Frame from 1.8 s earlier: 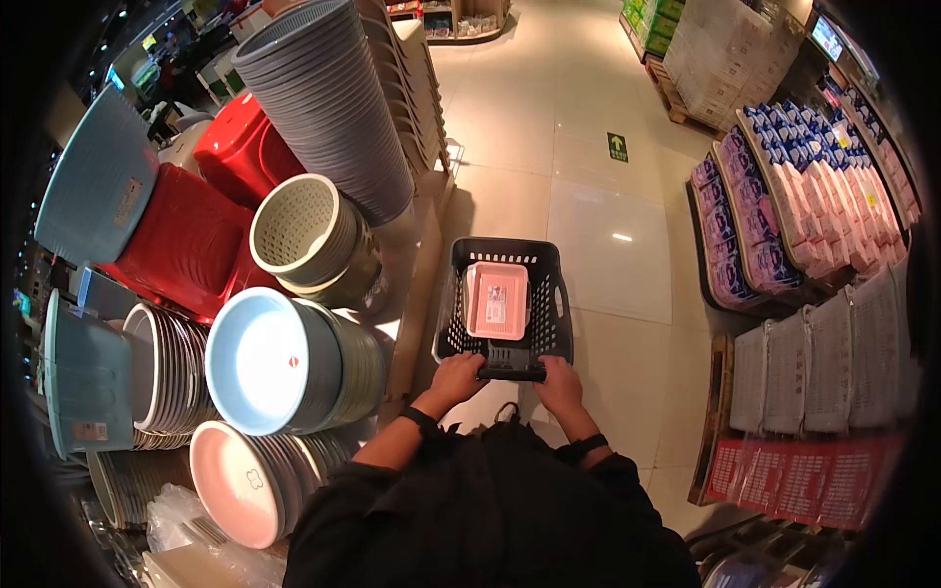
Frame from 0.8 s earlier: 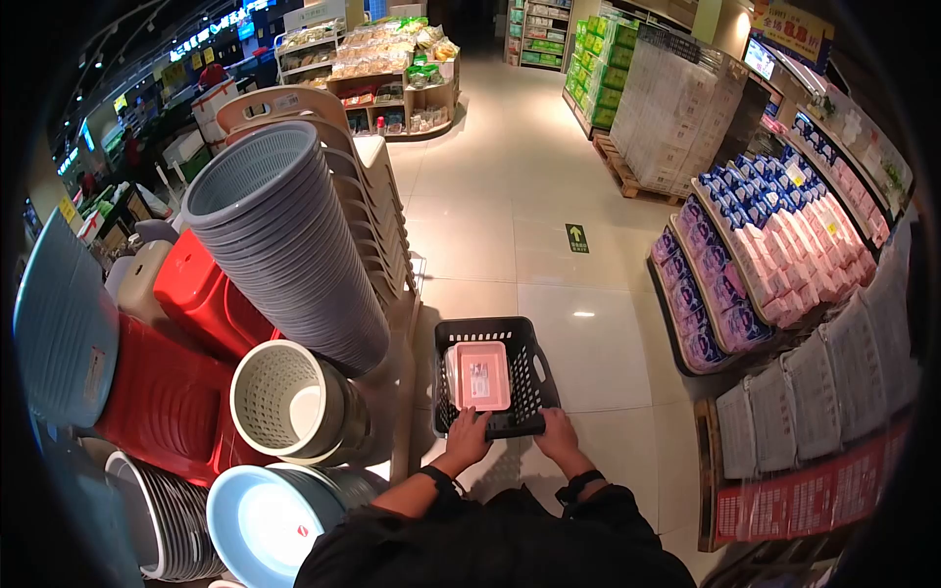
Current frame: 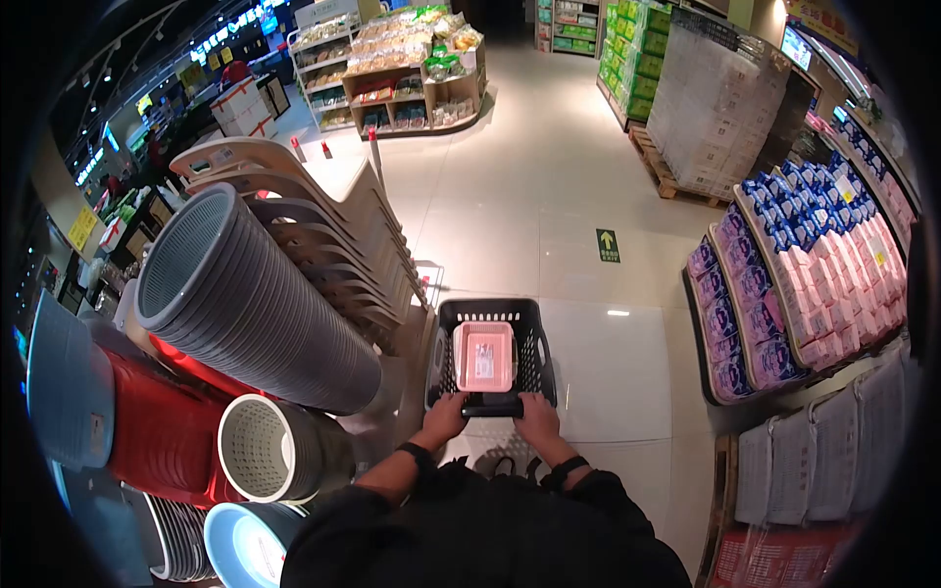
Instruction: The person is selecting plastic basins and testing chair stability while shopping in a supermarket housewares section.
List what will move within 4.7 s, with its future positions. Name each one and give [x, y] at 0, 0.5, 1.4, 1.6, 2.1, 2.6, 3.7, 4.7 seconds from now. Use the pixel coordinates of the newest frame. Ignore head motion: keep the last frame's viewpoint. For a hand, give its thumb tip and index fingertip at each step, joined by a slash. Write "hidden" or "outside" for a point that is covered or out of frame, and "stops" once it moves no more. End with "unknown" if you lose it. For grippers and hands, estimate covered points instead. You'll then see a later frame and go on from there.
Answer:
black wheeled shopping basket with pink trays: [490, 354] [486, 308] [482, 241] [485, 224] [489, 196] [483, 177] [479, 154] [458, 141]
left hand: [464, 411]/[465, 391] [467, 361]/[470, 342] [475, 286]/[477, 270] [474, 265]/[475, 252] [481, 231]/[478, 220] [478, 208]/[477, 197] [474, 178]/[471, 174] [478, 159]/[472, 159]
right hand: [517, 411]/[521, 393] [519, 363]/[522, 343] [522, 285]/[523, 268] [519, 264]/[519, 248] [520, 228]/[518, 215] [516, 205]/[514, 192] [505, 173]/[501, 164] [500, 147]/[494, 140]

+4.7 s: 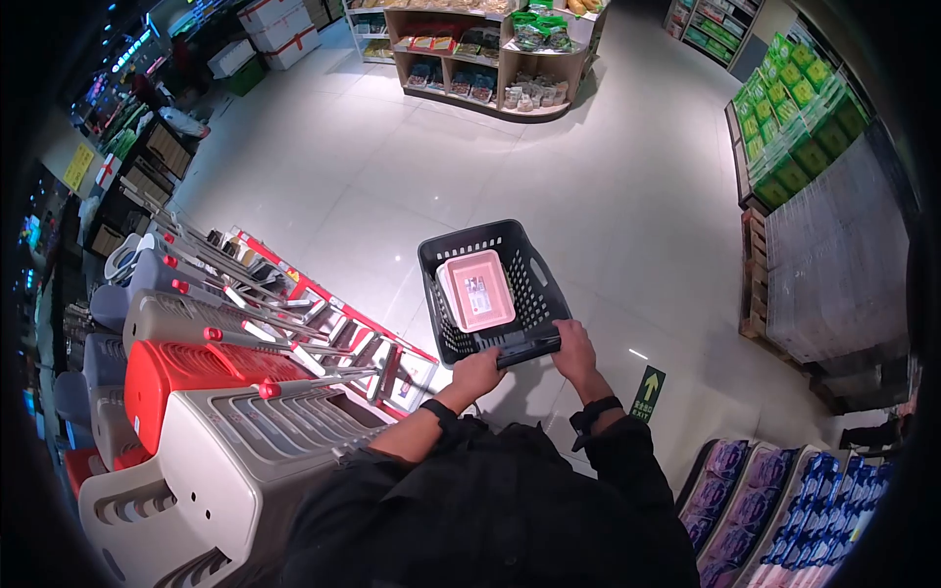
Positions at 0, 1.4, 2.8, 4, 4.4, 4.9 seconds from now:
black wheeled shopping basket with pink trays: [490, 291] [436, 244] [370, 224] [331, 208] [314, 206] [314, 206]
left hand: [507, 368]/[499, 351] [478, 268]/[466, 258] [396, 210]/[379, 210] [322, 192]/[306, 204] [300, 331]/[297, 358] [264, 398]/[270, 424]
right hand: [559, 342]/[556, 320] [511, 227]/[498, 213] [415, 170]/[401, 164] [342, 165]/[325, 161] [295, 239]/[277, 250] [296, 360]/[287, 366]

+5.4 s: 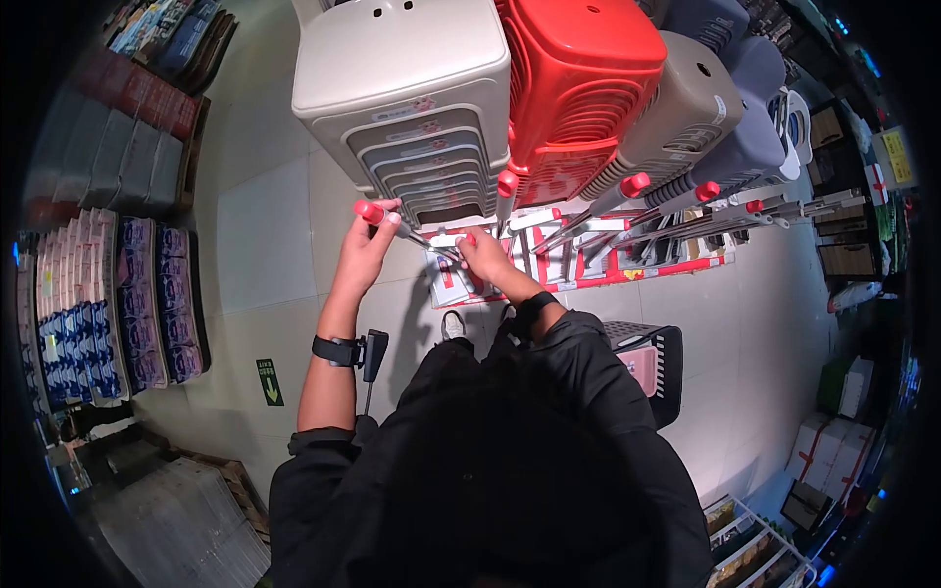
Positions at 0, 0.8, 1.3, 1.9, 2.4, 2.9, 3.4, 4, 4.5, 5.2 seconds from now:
black wheeled shopping basket with pink trays: [647, 372] [647, 372] [647, 372] [647, 372] [647, 372] [647, 372] [647, 372] [647, 372] [647, 372] [625, 393]
left hand: [394, 212]/[394, 201] [408, 217]/[409, 199] [505, 186]/[470, 120] [377, 223]/[357, 205] [396, 211]/[388, 215] [393, 208]/[371, 190] [526, 183]/[505, 154] [513, 186]/[500, 183] [507, 208]/[480, 166] [606, 430]/[631, 400]
right hand: [456, 237]/[461, 232] [462, 246]/[466, 238] [546, 237]/[551, 226] [456, 248]/[461, 258] [453, 244]/[455, 253] [474, 248]/[474, 239] [537, 216]/[543, 201] [540, 204]/[539, 207] [557, 242]/[568, 226] [598, 466]/[617, 464]

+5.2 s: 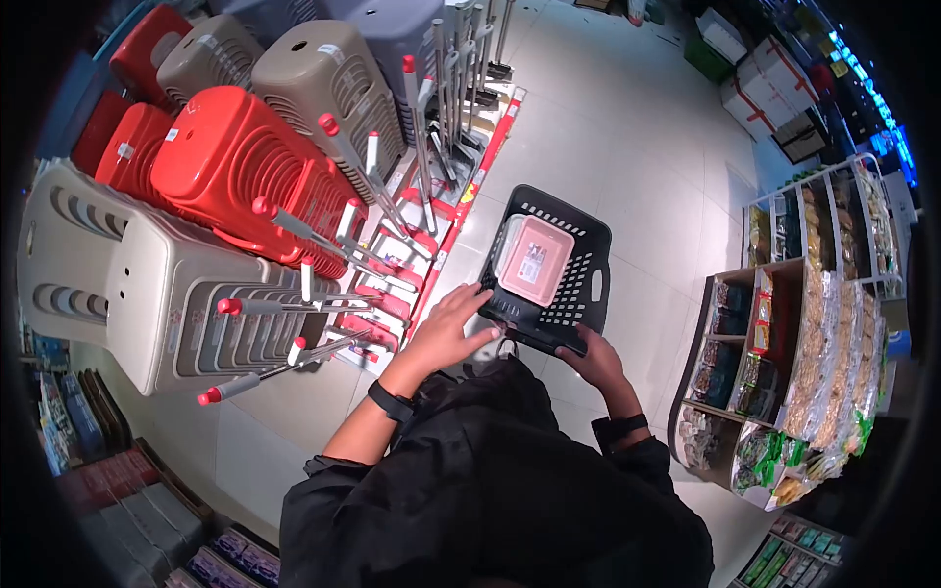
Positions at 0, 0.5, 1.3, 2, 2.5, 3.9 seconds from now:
black wheeled shopping basket with pink trays: [547, 269] [562, 253] [567, 194] [562, 178] [569, 161] [567, 137]
left hand: [494, 332]/[487, 289] [544, 338]/[538, 319] [580, 251]/[564, 240] [550, 227]/[528, 220] [575, 191]/[555, 177] [276, 207]/[272, 210]
right hand: [560, 349]/[580, 326] [573, 347]/[579, 336] [603, 263]/[606, 256] [585, 224]/[582, 213] [591, 203]/[589, 197] [345, 212]/[344, 208]

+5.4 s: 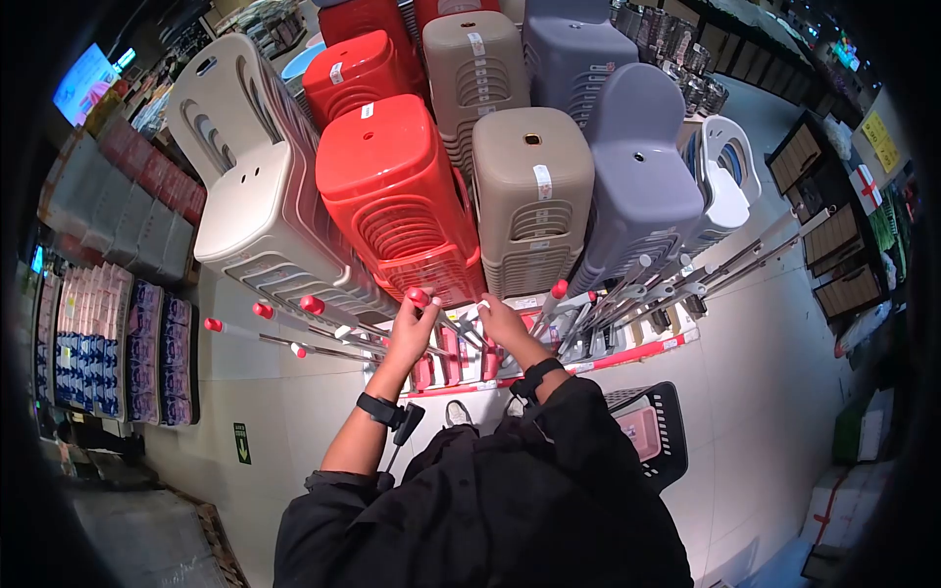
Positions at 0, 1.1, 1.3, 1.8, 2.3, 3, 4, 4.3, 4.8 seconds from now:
black wheeled shopping basket with pink trays: [648, 432] [648, 432] [648, 432] [648, 432] [648, 432] [630, 456] [669, 431] [683, 418] [698, 408]
left hand: [437, 297]/[433, 287] [525, 293]/[512, 250] [569, 303]/[564, 272] [564, 308]/[558, 279] [539, 400]/[549, 366] [582, 512]/[600, 484] [645, 482]/[656, 460] [675, 469]/[682, 446] [701, 453]/[705, 435]
right hand: [478, 302]/[484, 288] [559, 329]/[560, 324] [596, 311]/[608, 295] [582, 307]/[591, 298] [597, 483]/[620, 475] [583, 535]/[593, 536] [647, 511]/[656, 510] [673, 495]/[679, 496] [694, 483]/[701, 483]

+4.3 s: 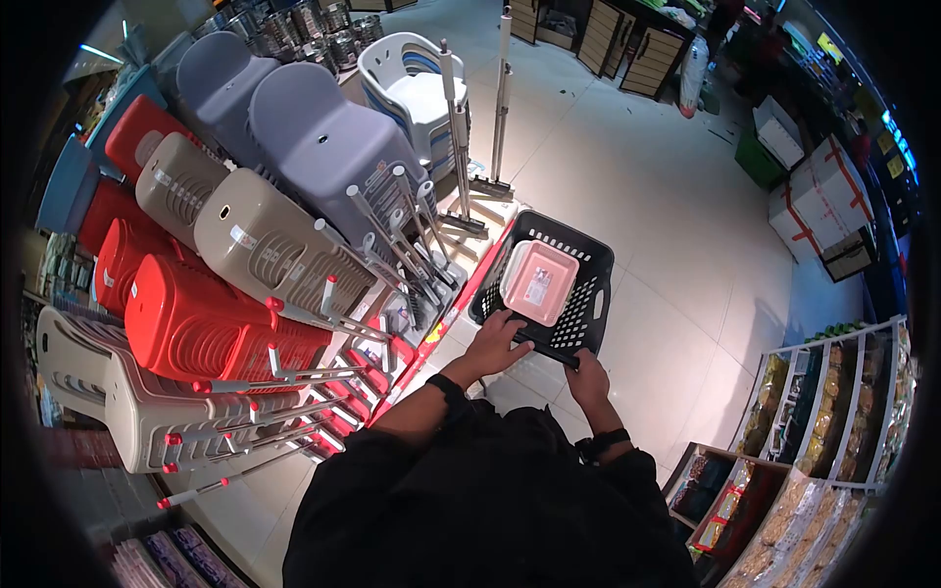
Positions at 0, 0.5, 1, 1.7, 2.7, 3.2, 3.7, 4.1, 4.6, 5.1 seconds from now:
black wheeled shopping basket with pink trays: [545, 285] [556, 264] [561, 250] [566, 235] [580, 206] stops
left hand: [529, 344]/[522, 319] [547, 308]/[539, 290] [553, 280]/[541, 269] [566, 254]/[554, 242] [586, 208]/[571, 197] [360, 224]/[346, 229] [328, 214]/[310, 214] [337, 226]/[338, 229] [336, 232]/[339, 244] [269, 282]/[257, 286]
right hand: [568, 362]/[576, 357] [581, 335]/[590, 328] [586, 313]/[593, 306] [597, 286]/[605, 279] [613, 237]/[621, 234] [516, 210]/[511, 198] [384, 246]/[391, 234] [371, 251]/[377, 250] [369, 257]/[374, 264] [366, 250]/[372, 256]

